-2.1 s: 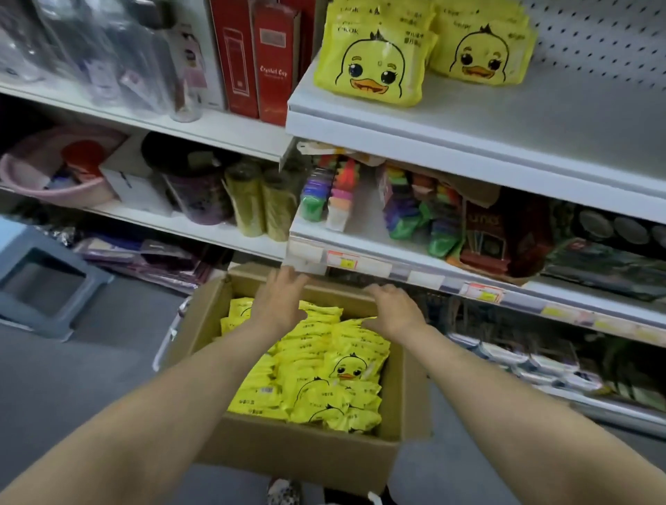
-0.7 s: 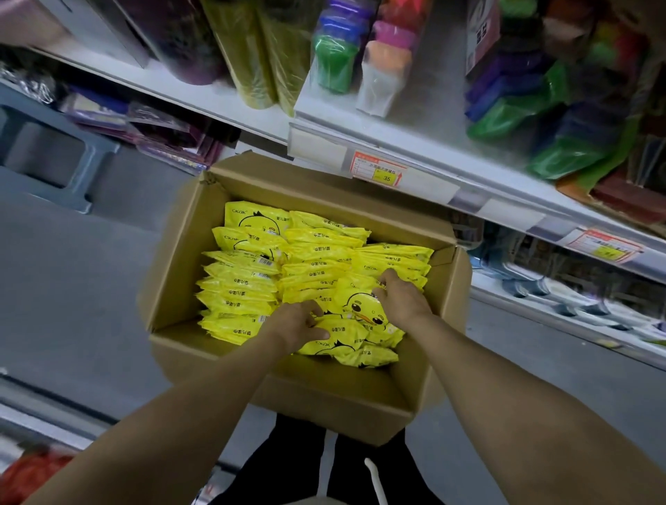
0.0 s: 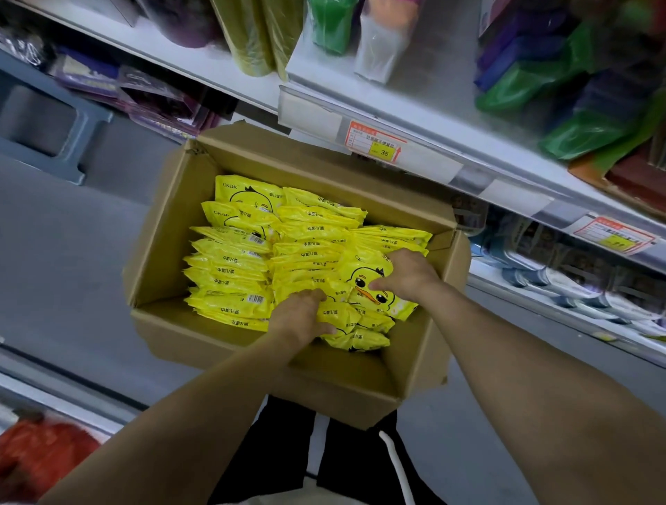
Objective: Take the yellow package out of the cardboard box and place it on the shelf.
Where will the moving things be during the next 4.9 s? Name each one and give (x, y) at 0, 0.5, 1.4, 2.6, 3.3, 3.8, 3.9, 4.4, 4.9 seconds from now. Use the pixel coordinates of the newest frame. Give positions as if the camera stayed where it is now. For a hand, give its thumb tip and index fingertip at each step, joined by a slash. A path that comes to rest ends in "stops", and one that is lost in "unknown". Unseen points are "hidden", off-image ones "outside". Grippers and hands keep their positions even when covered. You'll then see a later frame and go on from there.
yellow duck wipes package: (373, 288) (374, 286) (488, 275) hidden hidden hidden hidden hidden hidden
yellow duck wipes package: (328, 314) (331, 312) (360, 260) hidden hidden hidden hidden hidden hidden
left hand: (336, 328)/(322, 295) (329, 330)/(327, 297) (393, 271)/(384, 210) unknown
right hand: (368, 285)/(387, 260) (369, 282)/(388, 258) (468, 283)/(493, 276) unknown

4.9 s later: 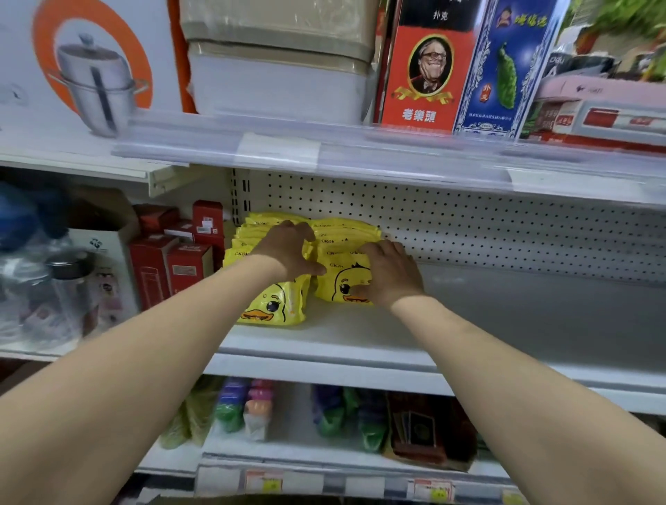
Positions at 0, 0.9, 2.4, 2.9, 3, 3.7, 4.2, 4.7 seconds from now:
yellow duck wipes package: (349, 279) (366, 268) (366, 268) (366, 268) (366, 268) (366, 268) (366, 268) hidden
yellow duck wipes package: outside outside outside outside outside outside (302, 365) (355, 280)
yellow duck wipes package: outside outside outside outside outside (371, 447) (413, 356) (462, 307)
left hand: (324, 270)/(312, 237) outside/(201, 450) outside outside outside (283, 471)/(277, 452) (328, 331)/(315, 313) (364, 275)/(355, 249)
right hand: (349, 290)/(361, 249) outside/(276, 462) outside outside outside (367, 436)/(378, 428) (411, 348)/(417, 344) (457, 302)/(462, 298)

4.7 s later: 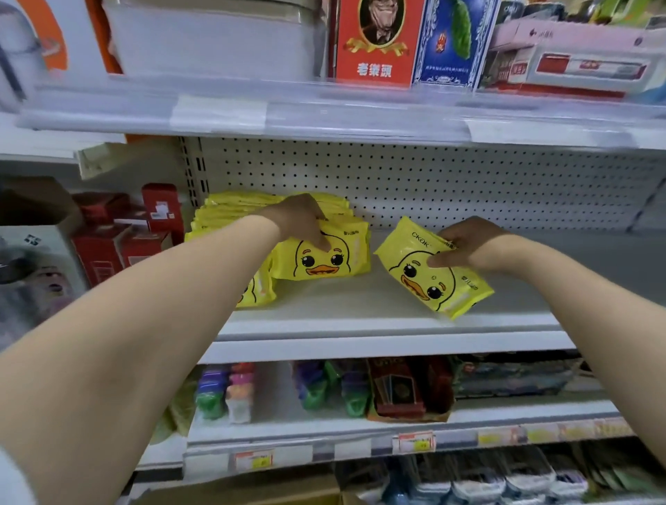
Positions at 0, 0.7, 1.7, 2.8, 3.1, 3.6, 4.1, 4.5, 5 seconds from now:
yellow duck wipes package: (432, 269) (418, 264) (318, 271) (328, 275) stops
left hand: (334, 246)/(323, 221) (337, 264)/(333, 233) (272, 269)/(248, 230) outside outside outside outside outside outside
right hand: (426, 264)/(431, 259) (412, 261)/(411, 249) (317, 273)/(319, 229) outside outside outside outside outside outside

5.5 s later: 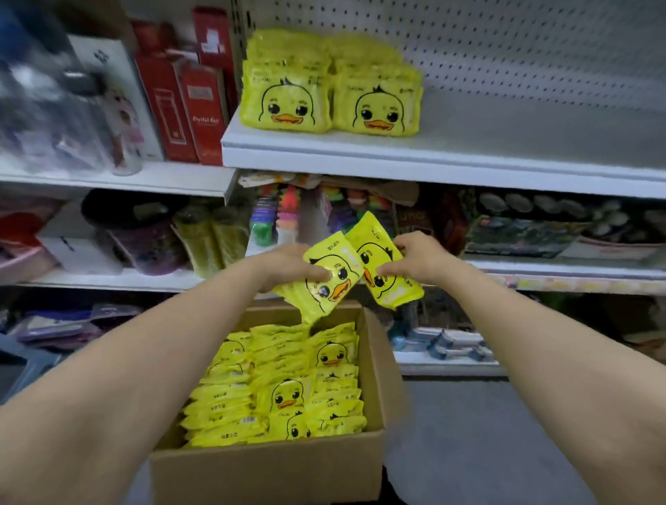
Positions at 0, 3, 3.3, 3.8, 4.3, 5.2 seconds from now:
yellow duck wipes package: (325, 278) (426, 69) hidden hidden hidden hidden
yellow duck wipes package: (380, 262) (477, 79) (431, 82) (425, 72) (436, 73) (436, 73)
right hand: (375, 273)/(386, 266) (478, 77)/(477, 70) (436, 77)/(434, 59) (430, 79)/(441, 45) (405, 95)/(412, 47) (334, 333)/(329, 309)

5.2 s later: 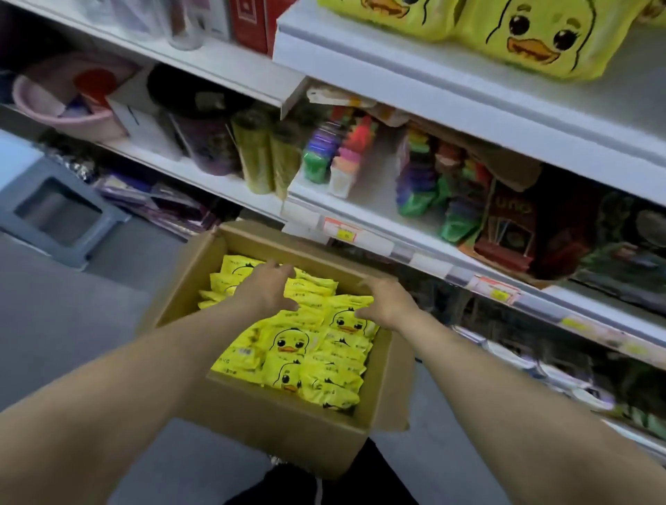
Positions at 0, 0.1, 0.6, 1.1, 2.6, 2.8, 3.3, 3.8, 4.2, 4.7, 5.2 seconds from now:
yellow duck wipes package: (289, 342) (289, 342) (296, 333) (297, 334) (377, 303) (482, 304) outside outside outside outside outside
yellow duck wipes package: (349, 320) (349, 320) (342, 312) (342, 316) (448, 295) (564, 298) outside outside outside stops
left hand: (299, 308)/(291, 274) (299, 320)/(292, 291) (299, 335)/(295, 312) (297, 337)/(298, 317) (369, 305)/(367, 290) (469, 297)/(462, 282) outside outside outside outside outside
right hand: (351, 315)/(358, 283) (346, 320)/(352, 295) (344, 320)/(353, 303) (345, 328)/(351, 310) (442, 298)/(451, 306) (562, 302)/(569, 313) outside outside outside outside outside

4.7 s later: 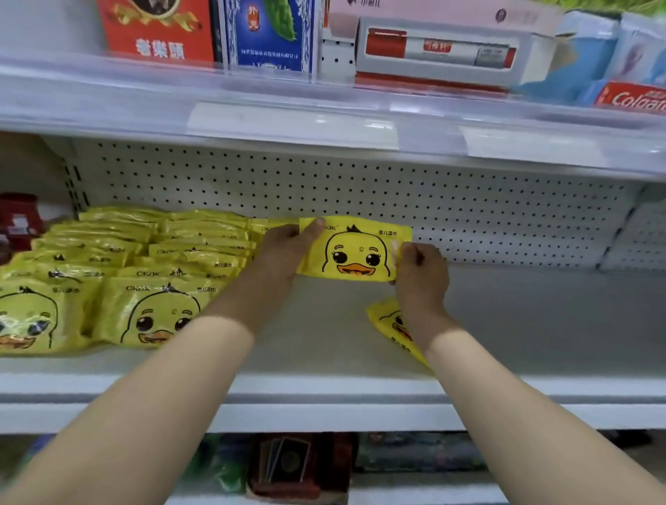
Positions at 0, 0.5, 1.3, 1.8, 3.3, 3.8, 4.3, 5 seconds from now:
yellow duck wipes package: (354, 250) (342, 245) (334, 245) (308, 242) (280, 238) (280, 238) (280, 238) hidden
yellow duck wipes package: (395, 327) (395, 327) (395, 327) (395, 327) (367, 282) (351, 266) (342, 254) (315, 246)
left hand: (325, 221)/(318, 240) (302, 213)/(288, 242) (339, 263)/(345, 239) (315, 246)/(309, 231) (349, 270)/(353, 237) (313, 233)/(301, 260) (304, 219)/(290, 241) (320, 247)/(317, 225)
right hand: (411, 246)/(401, 248) (403, 231)/(397, 247) (370, 211)/(365, 226) (382, 235)/(385, 246) (396, 262)/(407, 244) (392, 248)/(389, 271) (393, 230)/(389, 255) (350, 229)/(352, 237)

